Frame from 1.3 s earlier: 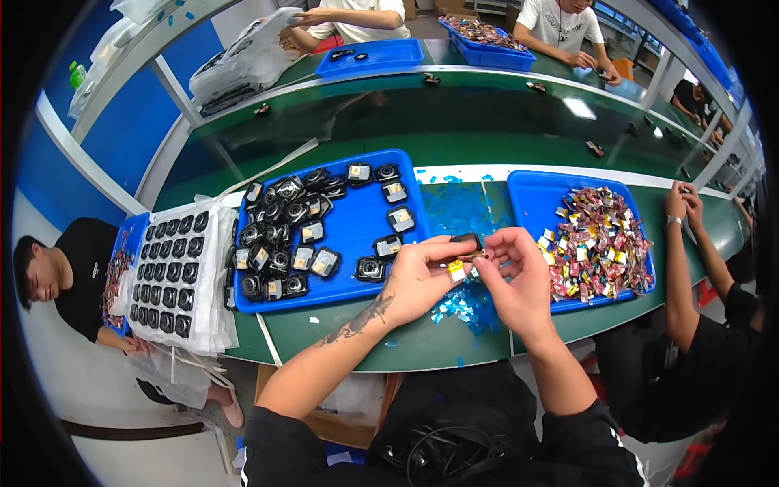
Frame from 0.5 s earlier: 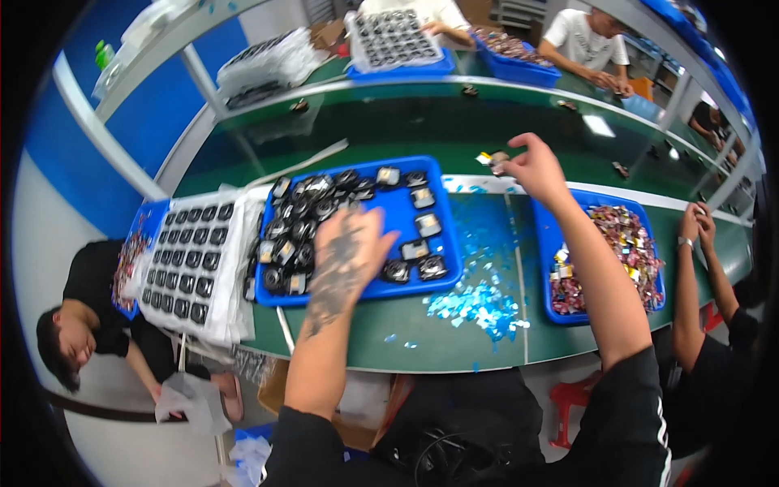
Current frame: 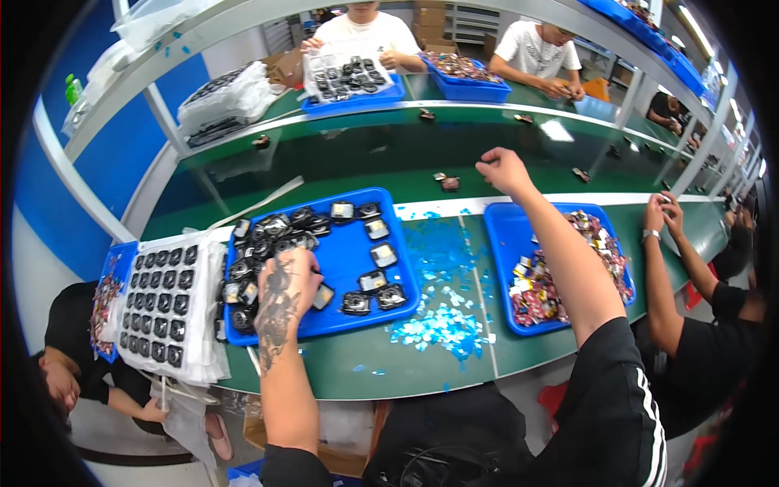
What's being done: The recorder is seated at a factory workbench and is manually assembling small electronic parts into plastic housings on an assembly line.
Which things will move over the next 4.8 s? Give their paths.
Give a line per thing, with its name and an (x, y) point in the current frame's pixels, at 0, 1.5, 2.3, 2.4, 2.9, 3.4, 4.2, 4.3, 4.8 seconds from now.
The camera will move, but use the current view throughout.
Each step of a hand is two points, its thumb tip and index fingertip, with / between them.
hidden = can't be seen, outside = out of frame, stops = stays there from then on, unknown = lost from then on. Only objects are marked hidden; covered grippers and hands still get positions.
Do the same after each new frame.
black plastic housing: hidden (414, 264) (423, 270) (424, 272) (419, 276) (406, 269) (399, 271) (404, 268) (409, 265)
red circuit board with wired battery: hidden hidden hidden hidden hidden hidden (548, 244) (548, 243) (515, 264)
left hand: (317, 277)/(310, 267) (410, 266)/(419, 252) (420, 272)/(428, 259) (422, 274)/(428, 259) (423, 275)/(425, 263) (411, 263)/(410, 256) (401, 261)/(408, 248) (404, 258)/(406, 242) (439, 286)/(439, 271)
right hand: (476, 168)/(484, 164) (557, 237)/(557, 235) (564, 229)/(557, 223) (551, 239)/(551, 230) (557, 227)/(558, 222) (547, 263)/(549, 245) (552, 235)/(555, 236) (552, 239)/(554, 240) (520, 249)/(526, 249)

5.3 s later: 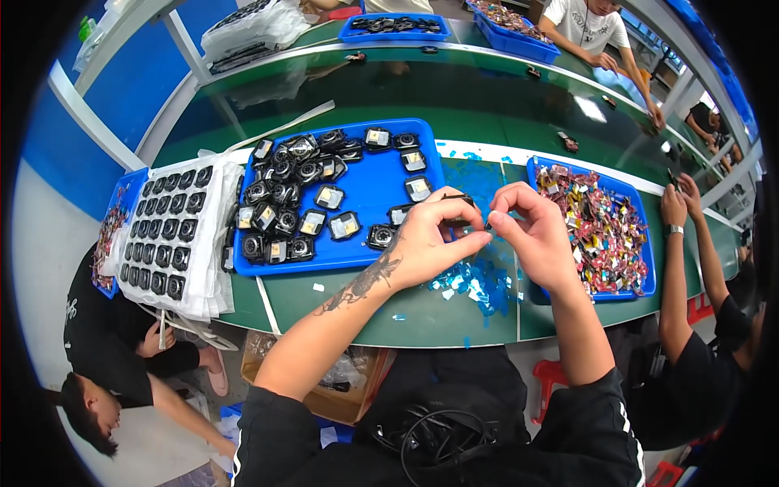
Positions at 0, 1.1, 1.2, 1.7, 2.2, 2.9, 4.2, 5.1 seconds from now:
black plastic housing: (456, 209) (451, 213) (444, 215) (460, 216) (472, 198) (480, 199) (479, 201) (487, 230)
red circuit board with wired battery: (488, 226) (478, 219) (473, 212) (484, 227) (483, 223) (478, 212) (485, 224) (499, 234)
left hand: (484, 244)/(482, 229) (478, 230)/(478, 228) (476, 224)/(479, 224) (478, 219)/(492, 211) (471, 216)/(472, 180) (473, 223)/(484, 184) (465, 210)/(463, 167) (486, 245)/(489, 244)
right hand: (491, 215)/(496, 216) (492, 235)/(492, 229) (500, 242)/(502, 233) (503, 232)/(504, 222) (485, 217)/(493, 213) (483, 214)/(484, 207) (494, 235)/(498, 225) (507, 243)/(510, 233)

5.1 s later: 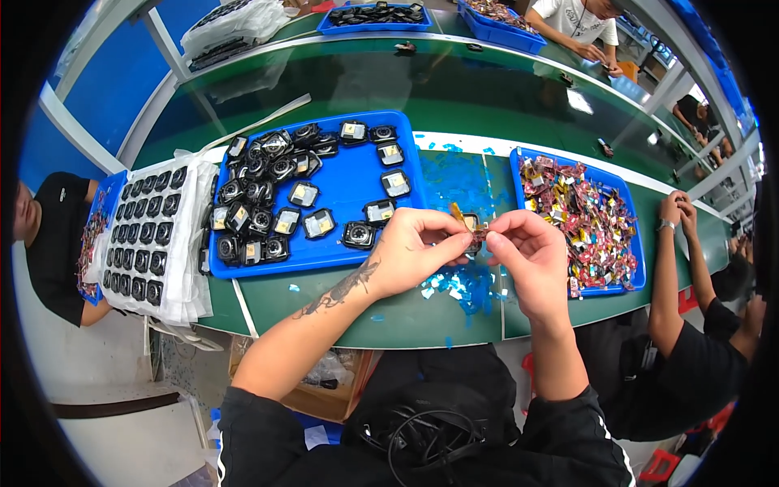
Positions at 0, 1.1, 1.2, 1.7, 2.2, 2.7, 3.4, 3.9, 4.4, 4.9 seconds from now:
black plastic housing: (466, 228) (466, 214) (469, 218) (464, 214) (348, 231) (459, 120) (482, 119) stops
red circuit board with wired battery: (478, 233) (471, 220) (474, 222) (467, 220) (361, 231) (457, 118) (481, 118) stops
black plastic housing: (319, 223) (319, 223) (319, 223) (319, 223) (319, 223) (326, 227) (443, 211) (433, 193) (437, 209) (443, 209)
red circuit board with wired battery: hidden hidden hidden hidden hidden hidden hidden (491, 219) (465, 224) (471, 223)
left hand: (466, 242)/(470, 240) (463, 240)/(471, 208) (465, 241)/(470, 197) (463, 233)/(470, 196) (454, 218)/(452, 167) (336, 221)/(324, 206) (440, 205)/(446, 190) (459, 221)/(465, 205) (461, 240)/(456, 233) (465, 237)/(462, 240)
right hand: (489, 240)/(491, 229) (477, 229)/(500, 206) (478, 229)/(501, 207) (478, 228)/(498, 212) (480, 214)/(485, 170) (466, 126)/(479, 111) (525, 151)/(527, 142) (506, 211)/(506, 206) (471, 226)/(480, 218) (487, 229)/(480, 212)

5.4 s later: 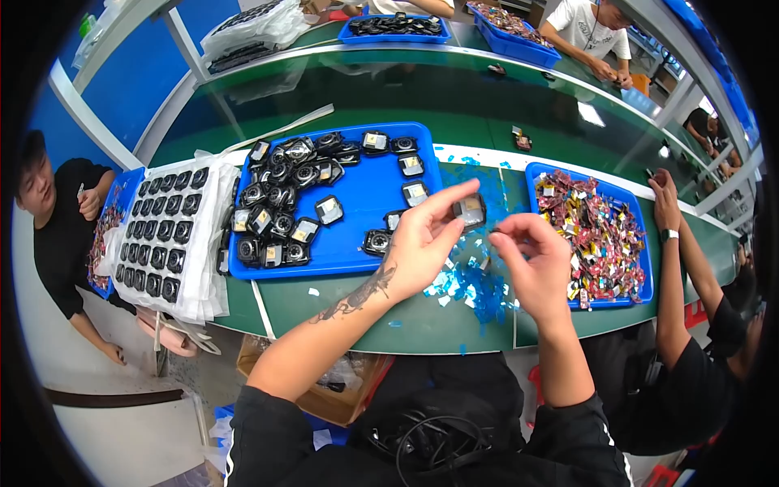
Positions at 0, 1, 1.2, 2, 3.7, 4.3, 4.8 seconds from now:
black plastic housing: (470, 211) hidden hidden (495, 214) (477, 233) (470, 133) (509, 138)
red circuit board with wired battery: (489, 240) (484, 227) (482, 227) (503, 241) (477, 236) (469, 132) (508, 136)
black plastic housing: (329, 209) (329, 209) (329, 209) (329, 209) (329, 209) (332, 214) (436, 208)
right hand: (496, 236)/(502, 228) (487, 230)/(489, 224) (486, 230)/(489, 226) (499, 252)/(502, 234) (485, 247)/(502, 216) (465, 144)/(482, 131) (548, 156)/(552, 155)

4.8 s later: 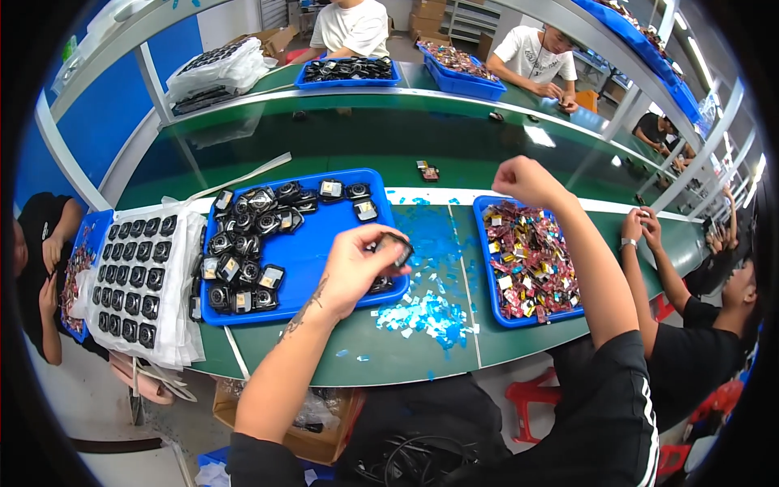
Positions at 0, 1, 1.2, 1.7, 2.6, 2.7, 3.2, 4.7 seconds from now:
black plastic housing: (393, 250) (422, 270) (411, 259) (423, 262) (418, 268) (419, 268) (429, 257) (443, 256)
red circuit board with wired battery: hidden (454, 275) (440, 260) (458, 285) (450, 277) (447, 276) (439, 272) (437, 268)
left hand: (401, 247)/(407, 243) (446, 289)/(445, 285) (437, 268)/(439, 272) (448, 298)/(449, 281) (442, 289)/(442, 281) (440, 284)/(440, 278) (429, 270)/(428, 225) (432, 274)/(438, 250)
right hand: (498, 189)/(502, 187) (454, 279)/(456, 254) (446, 285)/(443, 275) (464, 288)/(466, 277) (457, 282)/(452, 263) (455, 286)/(453, 273) (446, 274)/(448, 265) (447, 270)/(446, 264)

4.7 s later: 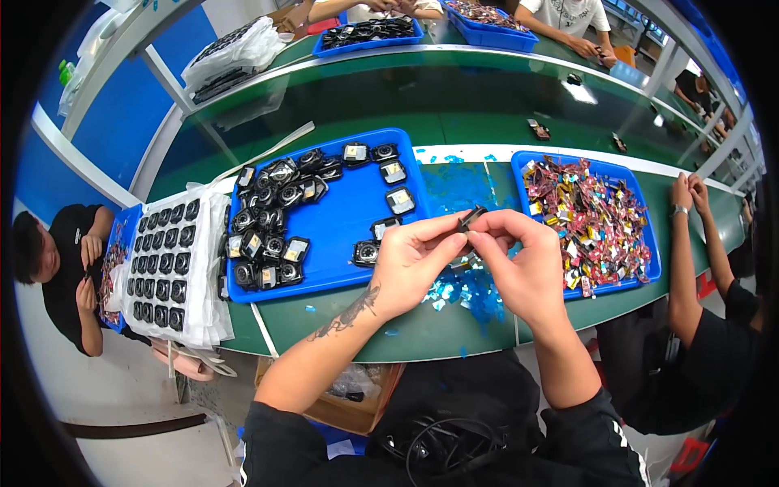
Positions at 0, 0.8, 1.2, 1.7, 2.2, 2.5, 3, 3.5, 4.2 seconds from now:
black plastic housing: (471, 219) (468, 213) (474, 237) (479, 254) (476, 234) stops
red circuit board with wired battery: (467, 233) (475, 242) (484, 253) (493, 249) (487, 246) (488, 253) (491, 251) (491, 247) (477, 237)
left hand: (462, 240)/(469, 212) (449, 218)/(454, 190) (465, 255)/(479, 235) (474, 261)/(481, 254) (472, 256)/(480, 244) (477, 262)/(485, 250) (475, 262)/(483, 247) (475, 257)/(484, 233) (471, 253)/(464, 203)
right hand: (478, 234)/(478, 228) (482, 258)/(490, 236) (499, 249)/(499, 244) (493, 260)/(499, 237) (489, 255)/(499, 233) (500, 253)/(509, 232) (505, 253)/(510, 224) (490, 257)/(503, 224) (482, 250)/(497, 211)

